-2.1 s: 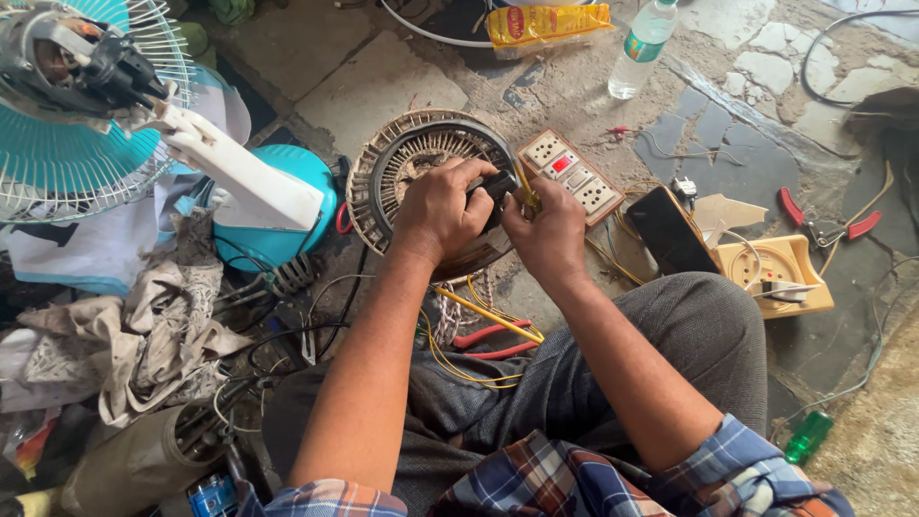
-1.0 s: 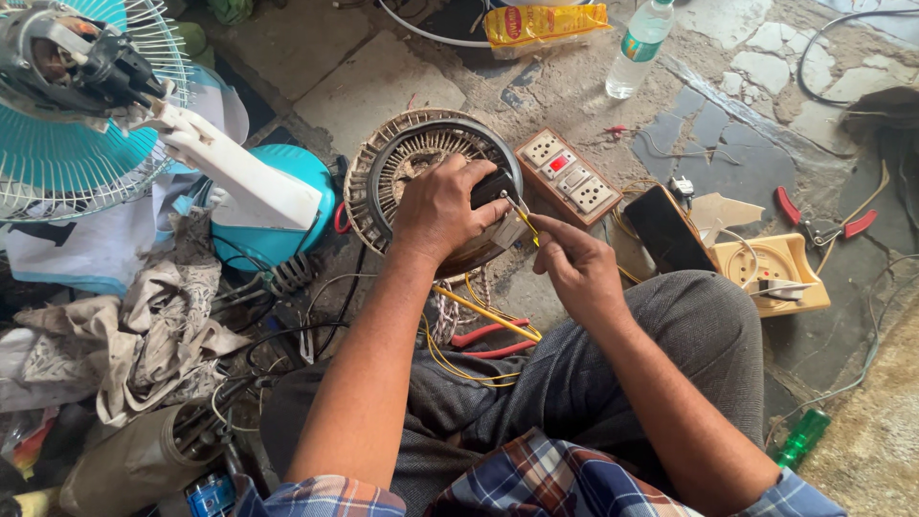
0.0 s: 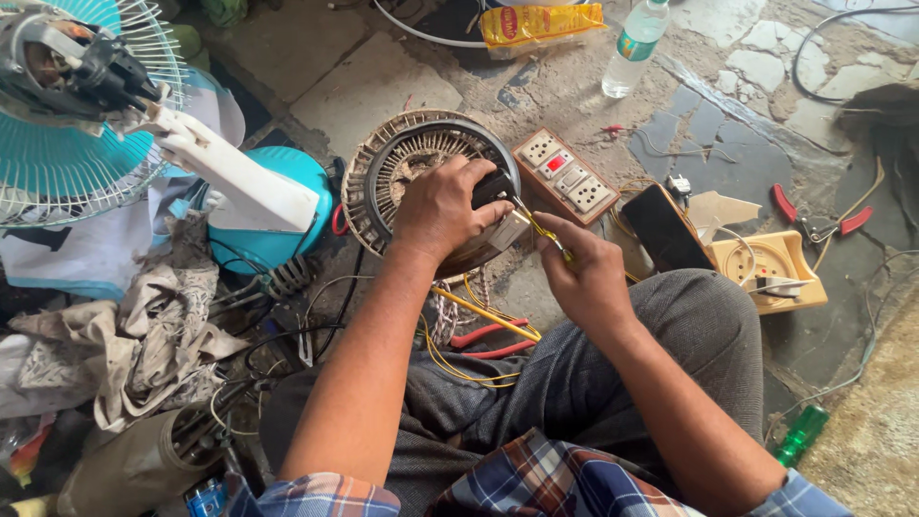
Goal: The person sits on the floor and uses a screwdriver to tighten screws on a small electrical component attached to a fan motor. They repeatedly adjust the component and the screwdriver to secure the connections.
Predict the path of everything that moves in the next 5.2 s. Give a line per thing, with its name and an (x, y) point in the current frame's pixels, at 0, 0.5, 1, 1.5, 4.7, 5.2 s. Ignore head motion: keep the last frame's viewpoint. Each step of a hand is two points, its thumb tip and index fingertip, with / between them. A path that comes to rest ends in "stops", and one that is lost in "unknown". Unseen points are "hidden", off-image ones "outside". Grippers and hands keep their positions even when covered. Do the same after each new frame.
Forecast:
electric iron with black handle: (474, 234) (474, 233) (476, 233) (476, 235) (505, 225) (527, 208)
left hand: (509, 209)/(491, 170) (510, 209)/(491, 168) (510, 210)/(491, 169) (511, 210)/(491, 175) (520, 204)/(507, 191) (528, 188)/(526, 167)

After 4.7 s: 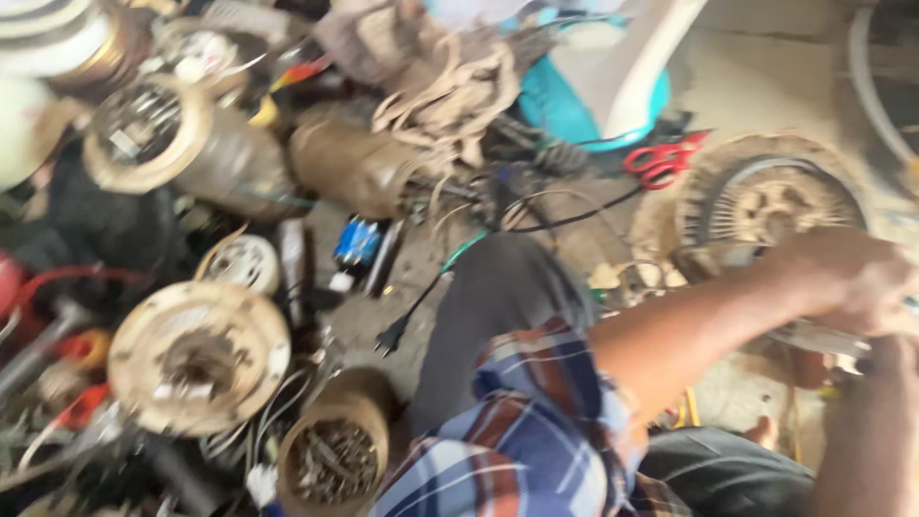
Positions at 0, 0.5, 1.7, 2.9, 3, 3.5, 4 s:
yellow screwdriver: hidden hidden (758, 397) (908, 346) (905, 345) (911, 332) hidden
electric iron with black handle: (811, 316) (872, 333) (781, 284) (822, 290) (821, 289) (834, 292) (856, 309)
small white ceramic connector: hidden hidden hidden (860, 328) (867, 334) (887, 334) outside
left hand: (903, 328)/(890, 304) outside (703, 368)/(716, 376) (860, 346)/(838, 321) (869, 355)/(848, 328) (862, 346)/(863, 313) (902, 341)/outside

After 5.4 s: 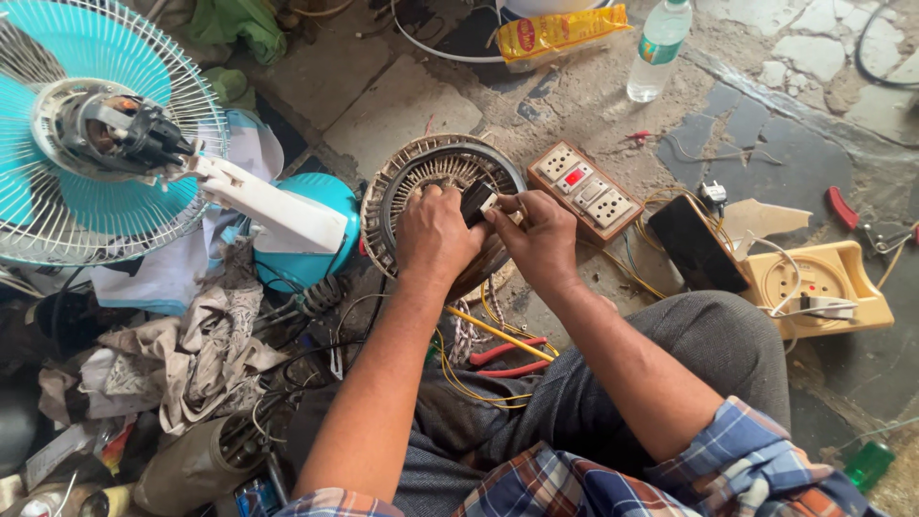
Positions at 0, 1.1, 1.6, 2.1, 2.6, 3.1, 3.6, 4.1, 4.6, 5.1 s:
electric iron with black handle: (474, 244) (434, 248) (434, 248) (434, 248) (455, 248) (462, 242) (462, 252) stops
left hand: (485, 224)/(452, 202) (394, 264)/(481, 251) (395, 267)/(480, 252) (419, 276)/(488, 256) (490, 207)/(446, 193) (498, 192)/(460, 179) (496, 220)/(461, 191) (493, 217)/(458, 175) (493, 214)/(461, 189) (493, 207)/(463, 192)
right hand: (492, 213)/(503, 203) (503, 280)/(498, 265) (530, 257)/(535, 248) (495, 305)/(512, 303) (542, 236)/(541, 227) (490, 228)/(497, 207) (496, 231)/(502, 209) (512, 230)/(508, 219) (496, 232)/(499, 228) (495, 224)/(507, 216)

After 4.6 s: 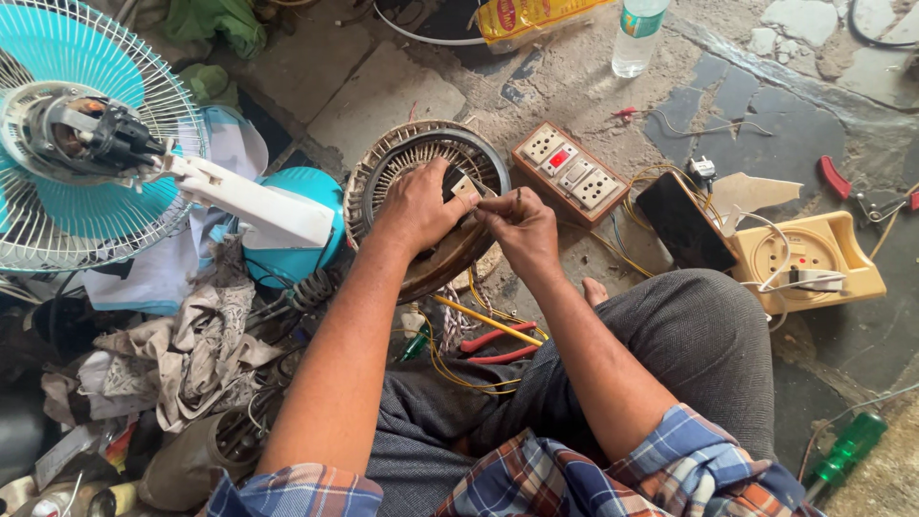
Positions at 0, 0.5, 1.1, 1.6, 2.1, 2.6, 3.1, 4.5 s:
yellow screwdriver: (505, 210) (503, 204) (501, 215) (504, 218) (496, 212) (530, 219) (569, 206) (490, 172)
electric iron with black handle: (447, 243) (446, 239) (445, 241) (434, 244) (428, 246) (425, 237) (419, 220) (406, 224)
small white ceramic connector: (465, 191) (467, 191) (466, 187) (472, 196) (465, 187) (448, 185) (436, 175) (438, 167)
left hand: (474, 196)/(441, 171) (473, 189)/(443, 175) (476, 182)/(444, 173) (436, 167)/(447, 190) (475, 194)/(445, 172) (446, 176)/(441, 172) (429, 161)/(435, 173) (426, 144)/(434, 163)
right hand: (479, 214)/(483, 209) (478, 206)/(490, 196) (474, 215)/(487, 187) (474, 213)/(486, 192) (471, 215)/(481, 199) (516, 225)/(534, 189) (550, 205)/(557, 185) (464, 190)/(473, 162)

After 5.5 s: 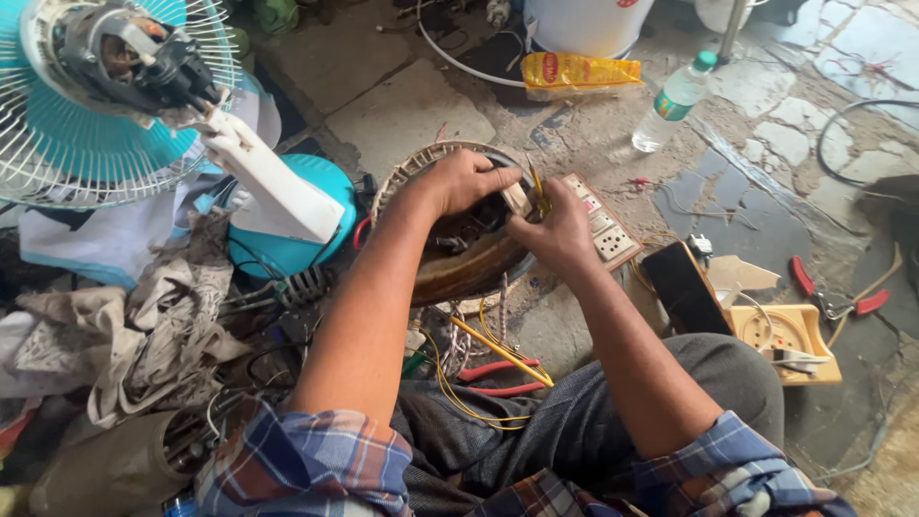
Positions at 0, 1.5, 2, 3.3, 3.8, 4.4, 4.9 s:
yellow screwdriver: (540, 194) (647, 205) (559, 218) (517, 315) (457, 452) (466, 379) (476, 372)
electric iron with black handle: (467, 244) (501, 253) (498, 251) (488, 230) stops
small white ceramic connector: (514, 197) (546, 228) (541, 220) hidden hidden hidden hidden
left hand: (519, 181)/(506, 188) (538, 205)/(502, 192) (539, 203)/(503, 182) (428, 440)/(430, 417) (407, 447)/(412, 437) (276, 470)/(276, 466) (298, 455)/(299, 450)
right hand: (515, 223)/(534, 201) (622, 223)/(625, 216) (526, 233)/(542, 214) (485, 321)/(480, 314) (426, 462)/(415, 447) (435, 402)/(437, 397) (446, 399)/(449, 400)

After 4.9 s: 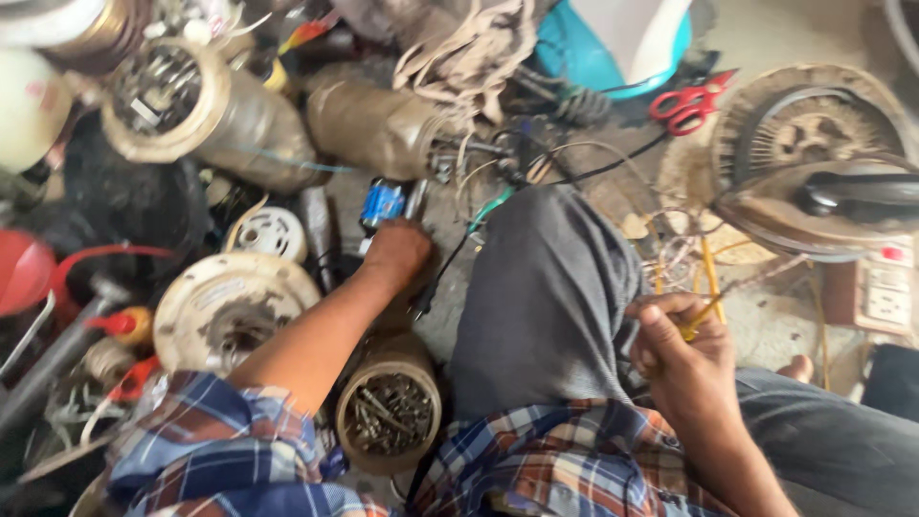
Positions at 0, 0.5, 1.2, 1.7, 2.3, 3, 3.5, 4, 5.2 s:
yellow screwdriver: (705, 314) (752, 329) (759, 345) (796, 338) (875, 241) (868, 227) (875, 220) (879, 220) (860, 249)
electric iron with black handle: (826, 205) (826, 205) (826, 205) (826, 205) (802, 213) (795, 208) (801, 204) (797, 199) (771, 202)
small white ceramic connector: hidden hidden hidden (914, 231) (853, 213) (827, 211) (828, 205) (832, 197) (830, 197)
left hand: (413, 247)/(414, 244) (607, 288)/(605, 273) (691, 318)/(702, 306) (758, 335)/(789, 308) (839, 223)/(836, 167) (822, 225)/(831, 169) (824, 222)/(836, 165) (824, 213)/(827, 161) (840, 209)/(820, 162)
right hand: (650, 311)/(647, 314) (675, 320)/(685, 313) (698, 333)/(703, 333) (752, 310)/(758, 303) (821, 236)/(830, 232) (810, 221)/(834, 214) (812, 217)/(833, 211) (823, 210)/(830, 208) (853, 263)/(865, 242)

